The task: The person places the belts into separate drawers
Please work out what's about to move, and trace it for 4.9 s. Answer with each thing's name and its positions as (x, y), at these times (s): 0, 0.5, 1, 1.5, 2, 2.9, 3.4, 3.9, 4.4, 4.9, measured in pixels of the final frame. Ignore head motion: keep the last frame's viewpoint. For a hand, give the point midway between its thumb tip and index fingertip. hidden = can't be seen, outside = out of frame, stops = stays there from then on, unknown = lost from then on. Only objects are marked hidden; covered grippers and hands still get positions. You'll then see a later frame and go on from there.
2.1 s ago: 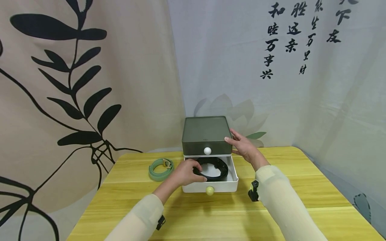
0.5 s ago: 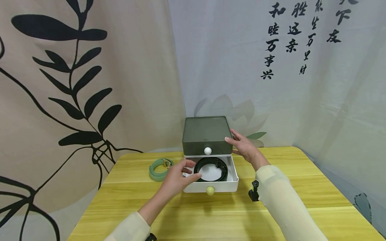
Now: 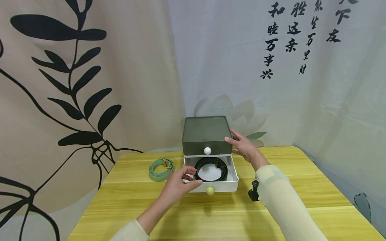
left hand: (196, 176) (196, 180) (199, 186) (201, 190) (203, 192) (207, 192) (207, 192) (207, 192) (207, 190) (207, 188)

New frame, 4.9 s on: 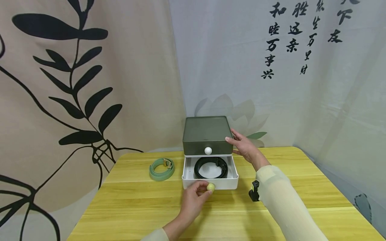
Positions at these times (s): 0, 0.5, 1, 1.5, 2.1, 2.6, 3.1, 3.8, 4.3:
black coiled belt: (211, 168) (211, 167) (210, 165) (210, 164) (210, 163) (210, 162) stops
white drawer with yellow knob: (210, 176) (210, 175) (209, 173) (209, 172) (209, 170) (209, 169) (209, 168) stops
left hand: (207, 188) (207, 185) (206, 183) (206, 181) (205, 179) (206, 176) (205, 175) (206, 172) (206, 170)

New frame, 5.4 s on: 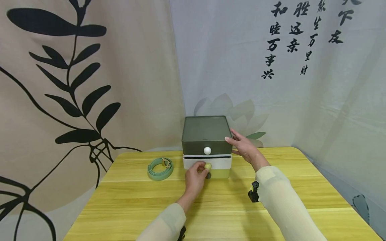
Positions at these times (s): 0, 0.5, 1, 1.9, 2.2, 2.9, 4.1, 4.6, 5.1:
left hand: (204, 167) (204, 166) (204, 165) (204, 164) (203, 165) (202, 171) (204, 174) stops

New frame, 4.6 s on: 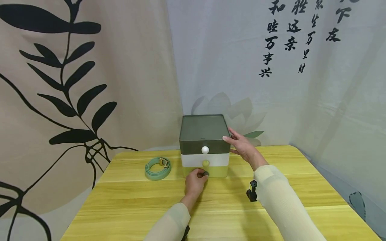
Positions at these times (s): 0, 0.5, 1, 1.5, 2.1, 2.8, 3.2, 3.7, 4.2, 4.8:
yellow-green drawer with gray knob: (207, 172) (208, 172) (207, 172) (207, 172) (206, 175) (206, 177) (206, 179) (206, 180) (206, 182) (207, 183)
left hand: (203, 174) (203, 174) (203, 174) (203, 174) (203, 179) (203, 184) (203, 187) (203, 191) (204, 193) (205, 197)

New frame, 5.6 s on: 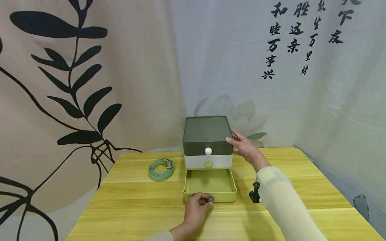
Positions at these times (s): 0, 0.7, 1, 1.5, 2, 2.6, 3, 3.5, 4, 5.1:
left hand: (208, 201) (208, 203) (208, 203) (203, 201) (196, 192) (186, 181) (180, 178) (171, 175) (163, 174) (154, 173)

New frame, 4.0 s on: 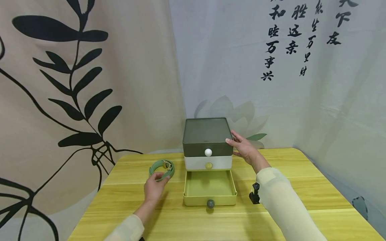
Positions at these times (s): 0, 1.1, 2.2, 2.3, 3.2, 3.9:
left hand: (163, 175) (154, 175) (155, 175) (156, 175) stops

